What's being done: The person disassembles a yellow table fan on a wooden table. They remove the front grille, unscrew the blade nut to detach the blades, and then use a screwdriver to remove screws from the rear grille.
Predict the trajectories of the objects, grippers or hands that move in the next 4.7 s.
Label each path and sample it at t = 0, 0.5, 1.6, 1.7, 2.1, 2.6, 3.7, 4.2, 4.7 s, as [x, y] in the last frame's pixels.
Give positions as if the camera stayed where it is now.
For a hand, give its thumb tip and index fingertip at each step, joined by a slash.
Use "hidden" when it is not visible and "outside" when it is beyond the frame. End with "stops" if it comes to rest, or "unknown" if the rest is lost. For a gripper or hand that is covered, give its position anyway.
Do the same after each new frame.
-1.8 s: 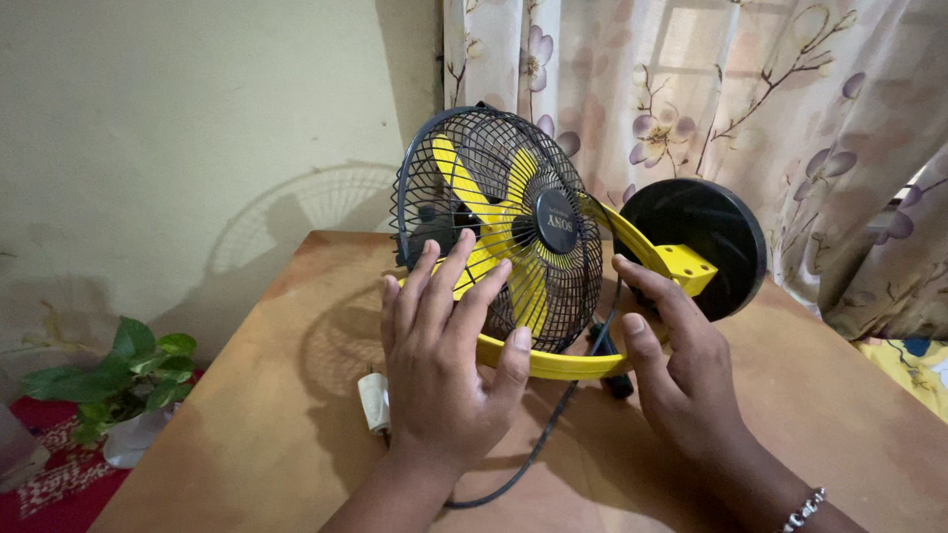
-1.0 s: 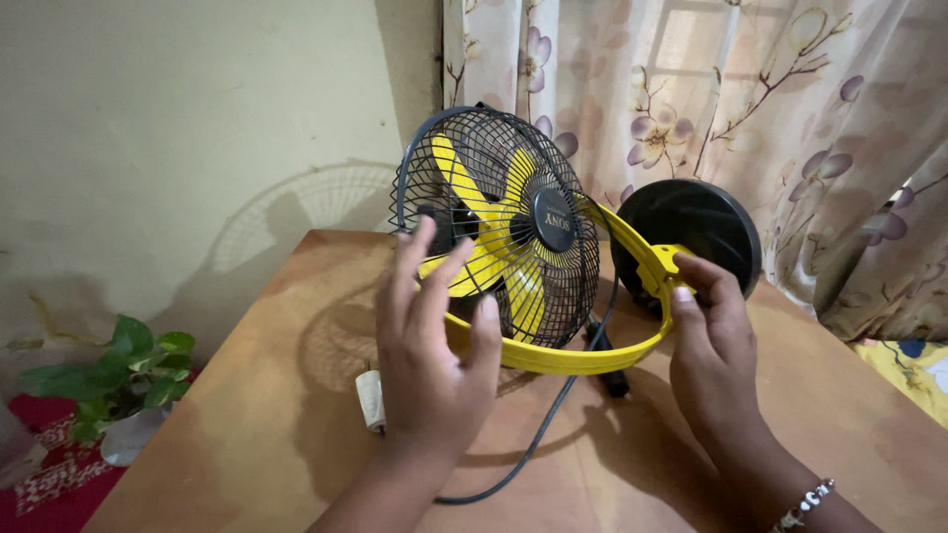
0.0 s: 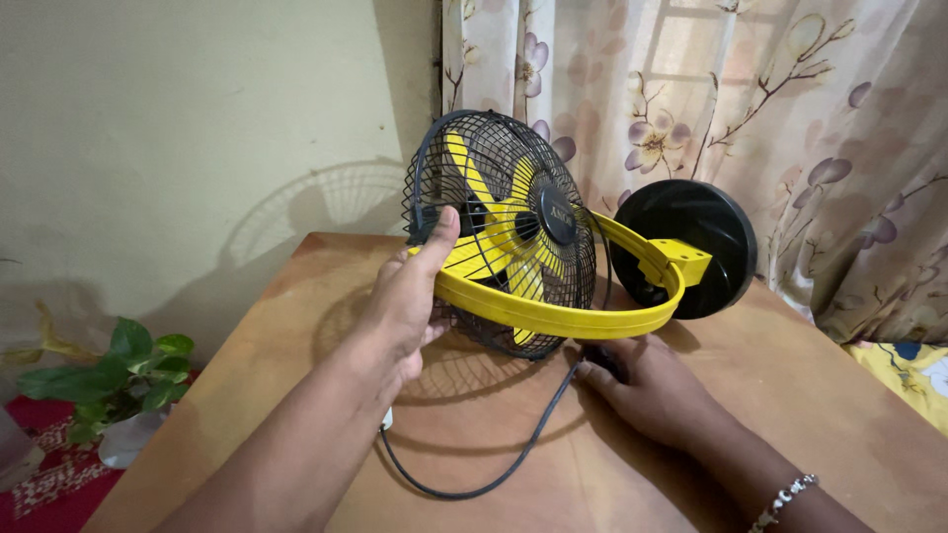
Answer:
yellow table fan: [539, 240] [537, 243] [519, 238] [519, 241] [514, 251] [508, 254] [519, 243] [535, 85] [562, 125]
black wire front grille: [529, 222] [528, 224] [490, 159] [493, 161] [484, 180] [477, 183] [492, 169] [512, 25] [619, 40]
black-handled screwdriver: [600, 360] [639, 382] [623, 392] [623, 392] [623, 392] [623, 392] [606, 389] [669, 362] [728, 374]
left hand: [448, 213]/[469, 248] [502, 251]/[480, 251] [399, 166]/[410, 219] [405, 170]/[425, 208] [487, 216]/[347, 253] [412, 177]/[446, 227] [442, 173]/[466, 207] outside outside/[476, 0]
right hand: [587, 374]/[585, 349] [650, 379]/[651, 354] [726, 298]/[689, 310] [718, 303]/[699, 325] [725, 327]/[712, 345] [709, 334]/[724, 340] [592, 443]/[613, 375] [689, 387]/[717, 389] [649, 301]/[683, 204]

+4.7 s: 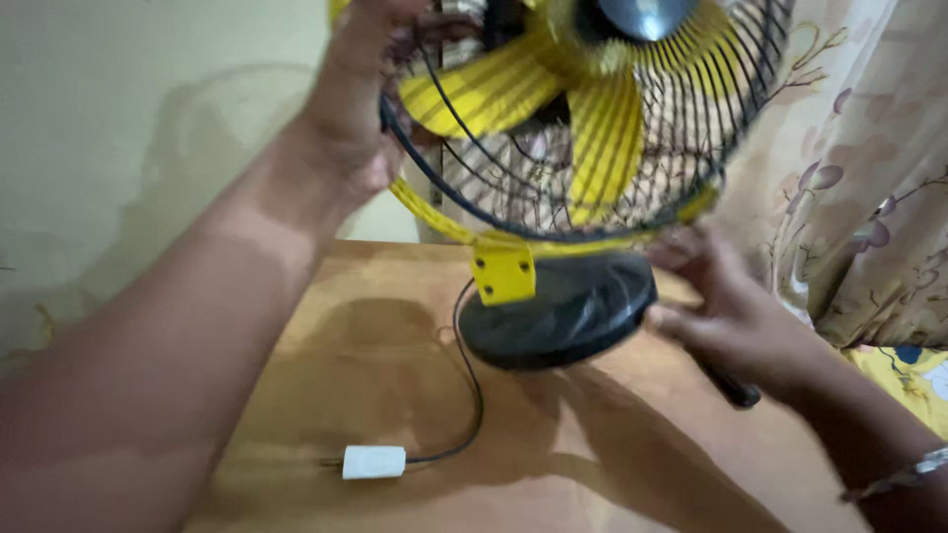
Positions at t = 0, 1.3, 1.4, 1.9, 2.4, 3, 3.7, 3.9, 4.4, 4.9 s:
yellow table fan: [560, 133] [566, 213] [564, 219] [562, 228] [587, 241] [598, 249] [592, 243] [597, 243] [590, 247] [584, 253]
black wire front grille: [615, 52] [593, 206] [588, 214] [579, 232] [615, 247] [626, 259] [618, 251] [634, 247] [627, 251] [583, 264]
left hand: outside/[476, 13] [449, 139]/[466, 125] [447, 150]/[462, 132] [448, 159]/[463, 145] [632, 104]/[536, 47] [670, 117]/[562, 58] [636, 114]/[548, 59] [637, 133]/[533, 37] [599, 81]/[543, 10] [564, 37]/[554, 25]
right hand: [647, 307]/[680, 212] [682, 299]/[673, 257] [678, 306]/[669, 262] [747, 275]/[702, 266] [808, 109]/[790, 86] [723, 40]/[695, 84] [680, 4]/[673, 62] [692, 2]/[673, 51] [663, 31]/[654, 66] [643, 7]/[631, 64]

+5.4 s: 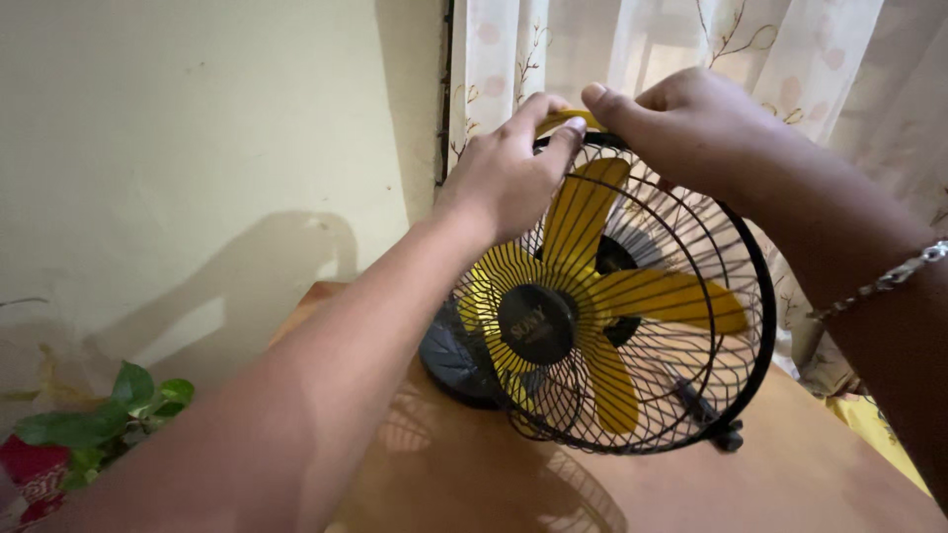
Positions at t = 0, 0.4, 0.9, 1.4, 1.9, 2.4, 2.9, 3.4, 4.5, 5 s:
yellow table fan: [572, 299] [566, 296] [565, 298] [567, 297] [563, 292] [565, 296] [566, 296] [540, 268] stops
black wire front grille: [572, 308] [563, 306] [560, 307] [563, 306] [563, 299] [565, 303] [569, 304] [535, 268] stops
left hand: [572, 125]/[564, 110] [546, 125]/[533, 108] [551, 129]/[538, 109] [558, 128]/[547, 116] [535, 125]/[524, 113] [545, 127]/[528, 112] [565, 133]/[545, 124] [492, 98]/[484, 103] stops
right hand: [585, 97]/[631, 153] [573, 77]/[612, 130] [566, 107]/[597, 164] [584, 107]/[593, 157] [614, 89]/[604, 130] [625, 120]/[585, 112] [644, 135]/[601, 123] [746, 247]/[702, 258] [715, 296]/[667, 304] [718, 306]/[675, 303]

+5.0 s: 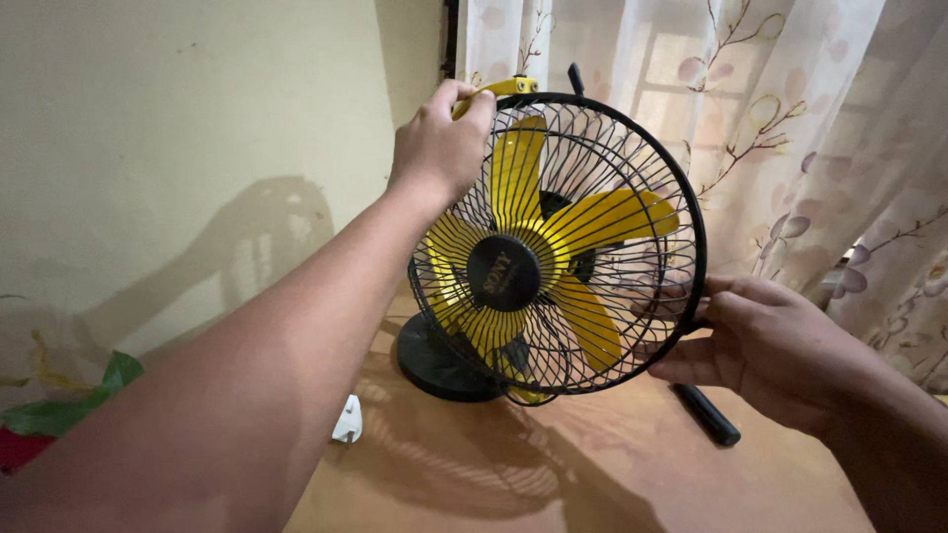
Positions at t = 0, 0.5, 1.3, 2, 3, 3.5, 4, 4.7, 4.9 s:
yellow table fan: [530, 262] [529, 261] [534, 255] [527, 258] [509, 257] [508, 256] [496, 244] [483, 230] [478, 221]
black wire front grille: [526, 261] [525, 260] [564, 255] [580, 257] [580, 188] [569, 150] [549, 238] [522, 209] [518, 194]
left hand: [483, 92]/[477, 102] [482, 93]/[476, 105] [415, 179]/[428, 201] [535, 305]/[452, 228] [599, 321]/[494, 233] [601, 310]/[478, 238] [527, 266]/[446, 222] [465, 218]/[437, 202] [459, 204]/[422, 195]
right hand: [701, 300]/[660, 298] [699, 314]/[649, 292] [702, 267]/[668, 264] [657, 249]/[626, 256] [539, 289]/[519, 253] [508, 234]/[497, 211] [617, 337]/[616, 324] [567, 388]/[567, 373] [555, 376]/[559, 372]

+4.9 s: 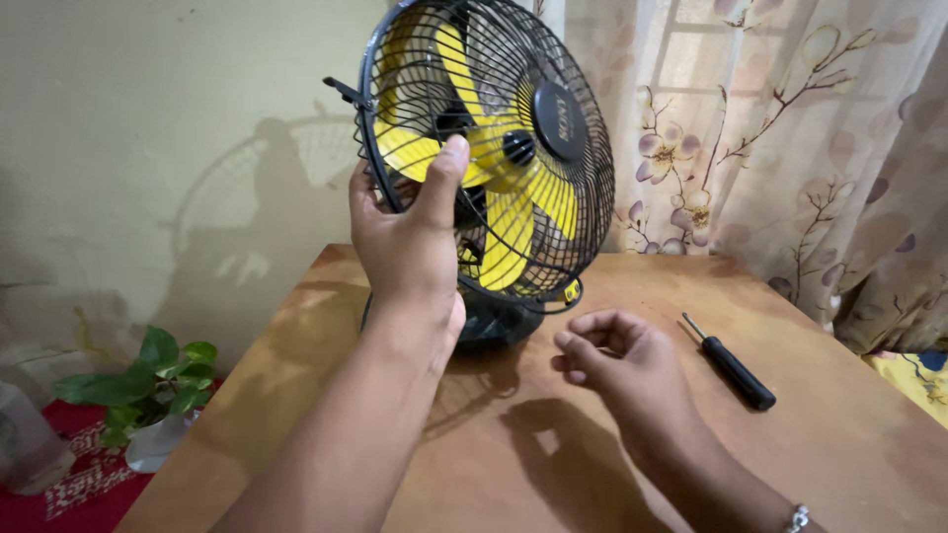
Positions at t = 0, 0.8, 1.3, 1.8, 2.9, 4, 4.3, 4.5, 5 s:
yellow table fan: [477, 170] [488, 184] [494, 201] [495, 208] [499, 212] stops
black wire front grille: [521, 136] [532, 153] [537, 182] [532, 194] [528, 219] [779, 163] [839, 134] [808, 158] [720, 273]
left hand: [453, 150]/[414, 143] [472, 163]/[426, 145] [478, 196]/[432, 168] [460, 196]/[430, 172] [415, 242]/[371, 206] [389, 254]/[352, 214] [362, 259]/[369, 222] [353, 262]/[387, 242] [358, 260]/[390, 243]
right hand: [566, 336]/[571, 332] [562, 301]/[523, 308] [547, 331]/[497, 322] [549, 360]/[524, 344] [650, 259]/[620, 256] [855, 217]/[854, 208] [861, 244]/[878, 244] [842, 257]/[872, 258] [748, 308]/[787, 281]

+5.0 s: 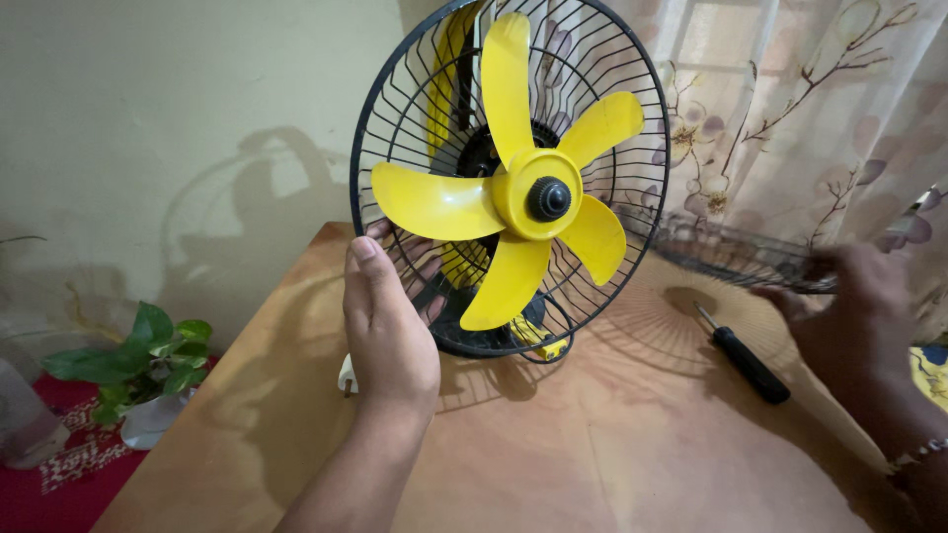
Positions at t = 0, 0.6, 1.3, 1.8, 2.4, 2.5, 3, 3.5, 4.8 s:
yellow table fan: [510, 197] [508, 204] [538, 221] [543, 207] [555, 218] [556, 219] [555, 215] [547, 210] [542, 212]
black wire front grille: [748, 258] [666, 274] [675, 257] stops
black blade nut: [550, 198] [531, 210] [539, 233] [542, 217] [563, 229] [564, 229] [566, 226] [561, 217] [563, 217]
left hand: [363, 240]/[396, 224] [353, 247]/[391, 226] [361, 226]/[432, 227] [386, 270]/[457, 257] [398, 288]/[475, 266] [397, 290]/[473, 268] [406, 288]/[477, 265] [409, 297]/[472, 273] [536, 197]/[521, 120]
right hand: [768, 296]/[812, 268] [696, 333]/[683, 314] [643, 319]/[640, 283] [632, 310]/[625, 278] [653, 327]/[639, 297] [660, 326]/[642, 292] [714, 291]/[755, 239] [532, 234]/[582, 193] [551, 246]/[587, 199]

